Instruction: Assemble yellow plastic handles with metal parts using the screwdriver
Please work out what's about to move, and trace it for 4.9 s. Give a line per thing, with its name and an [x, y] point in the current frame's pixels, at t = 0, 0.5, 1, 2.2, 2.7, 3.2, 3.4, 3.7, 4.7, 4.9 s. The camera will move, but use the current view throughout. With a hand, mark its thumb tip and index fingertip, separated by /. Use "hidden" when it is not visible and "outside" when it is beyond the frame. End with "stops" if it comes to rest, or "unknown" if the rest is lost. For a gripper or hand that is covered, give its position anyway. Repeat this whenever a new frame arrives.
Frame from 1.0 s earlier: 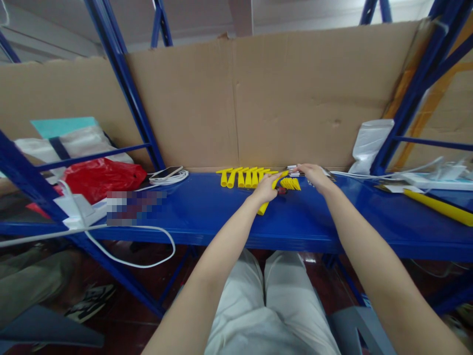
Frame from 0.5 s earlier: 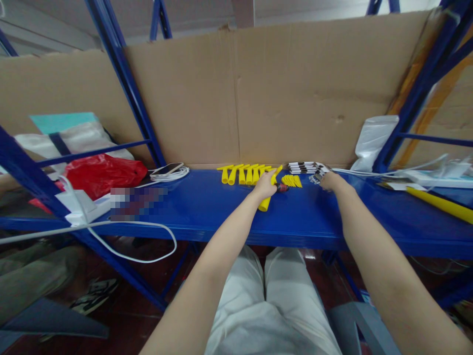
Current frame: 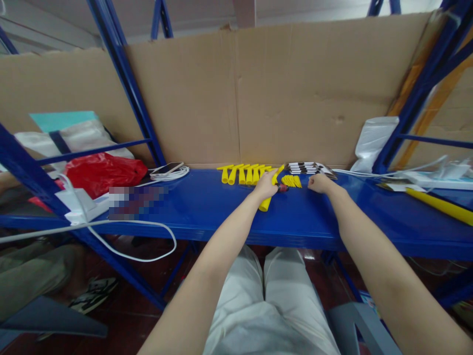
left hand: [275, 186]/[279, 168] [278, 184]/[284, 164] [278, 184]/[283, 164] [287, 188]/[287, 169] [287, 186]/[288, 166] [287, 185]/[290, 165] [286, 184]/[286, 167] [278, 182]/[270, 168] [275, 182]/[266, 169] unknown
right hand: [310, 185]/[308, 188] [315, 182]/[312, 187] [310, 185]/[309, 188] [289, 171]/[294, 168] [287, 169]/[295, 167] [287, 166]/[290, 168] [287, 166]/[290, 168] [287, 174]/[290, 177] [283, 192]/[286, 191] [285, 188]/[288, 188]

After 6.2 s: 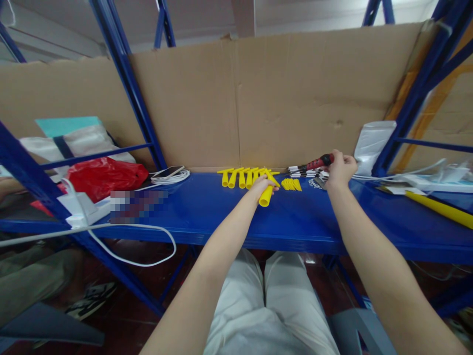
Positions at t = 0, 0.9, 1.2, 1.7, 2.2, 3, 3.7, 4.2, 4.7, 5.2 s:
right hand: [336, 145]/[330, 152] [334, 150]/[337, 158] [335, 151]/[337, 158] [333, 145]/[334, 154] [327, 148]/[330, 153] [332, 140]/[334, 155] stops

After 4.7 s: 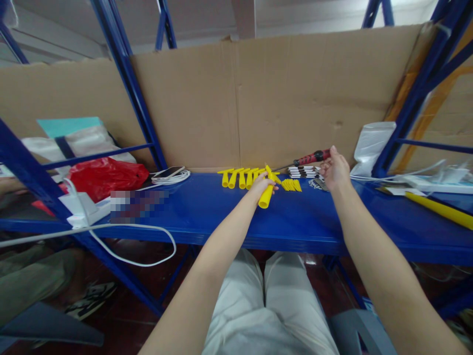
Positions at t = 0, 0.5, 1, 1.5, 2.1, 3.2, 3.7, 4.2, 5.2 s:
red and black screwdriver: [305, 160] [305, 159] [305, 159] [304, 159] [305, 159] [307, 159] [310, 161] [312, 169] [287, 188]

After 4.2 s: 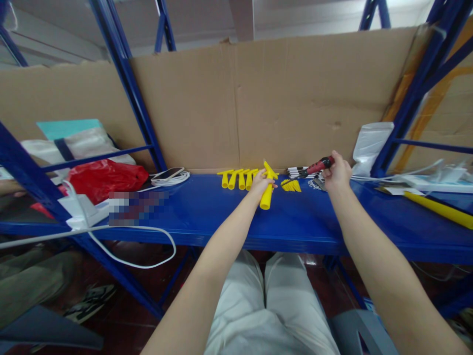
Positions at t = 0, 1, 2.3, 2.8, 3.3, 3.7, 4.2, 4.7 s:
red and black screwdriver: [311, 170] [287, 189] [283, 193] stops
black and white card sleeve: hidden hidden hidden hidden [328, 175] [307, 160] [279, 171] [283, 172]
left hand: [274, 182]/[267, 166] [267, 186]/[271, 179] [268, 185]/[266, 176] [266, 185]/[266, 176] [266, 184]/[265, 176] [262, 180]/[264, 175] stops
right hand: [331, 146]/[338, 161] [298, 180]/[300, 184] [313, 180]/[315, 176] [314, 179]/[321, 174] [317, 177]/[323, 173] [315, 163]/[315, 160] [291, 174]/[294, 171] [293, 173]/[296, 174]

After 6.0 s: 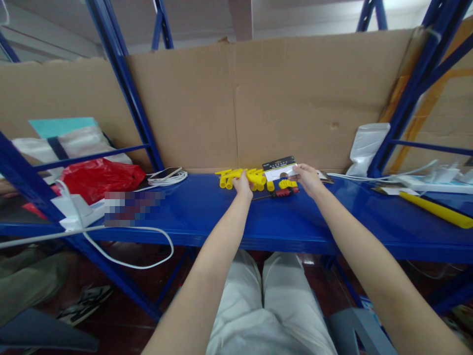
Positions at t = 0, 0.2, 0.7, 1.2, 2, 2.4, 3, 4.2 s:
yellow plastic scraper handle: [251, 177] [251, 177] [250, 174] [253, 172] [289, 189] [293, 197] stops
black and white card sleeve: [280, 169] [279, 169] [277, 171] [277, 175] [275, 175] [278, 173] [277, 176] [271, 175]
left hand: [245, 170]/[243, 171] [244, 170]/[243, 172] [256, 166]/[253, 171] [264, 167]/[258, 172] [266, 170]/[269, 172] [263, 167]/[275, 171] [269, 176]/[268, 172] [263, 176]/[263, 169]
right hand: [290, 165]/[293, 169] [289, 166]/[292, 170] [286, 167]/[290, 171] [283, 167]/[289, 172] [286, 170]/[287, 173] [290, 170]/[290, 172] [288, 171]/[287, 172] [279, 186]/[271, 184]

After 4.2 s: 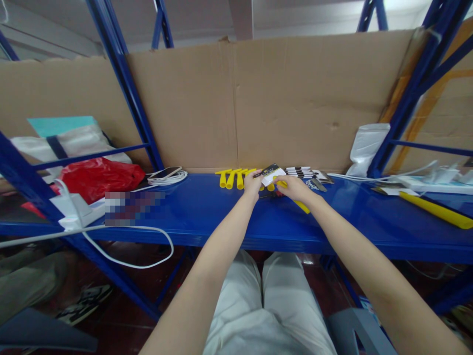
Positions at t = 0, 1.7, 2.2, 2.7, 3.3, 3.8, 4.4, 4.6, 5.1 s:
yellow plastic scraper handle: [293, 196] [415, 206] [423, 208] stops
black and white card sleeve: [271, 175] [384, 189] [388, 188] stops
yellow plastic scraper handle: [271, 187] [271, 187] [271, 187] [271, 187] [271, 187] [271, 178] [280, 170] [285, 170] [288, 170]
left hand: [263, 176]/[263, 168] [261, 179]/[261, 172] [261, 180]/[264, 173] [261, 184]/[266, 180] [269, 190]/[273, 191] [270, 186]/[272, 179] [273, 175]/[271, 165] [277, 173]/[275, 166] [275, 173]/[269, 172]
right hand: [279, 186]/[271, 184] [397, 195]/[396, 192] [403, 199]/[405, 204] unknown

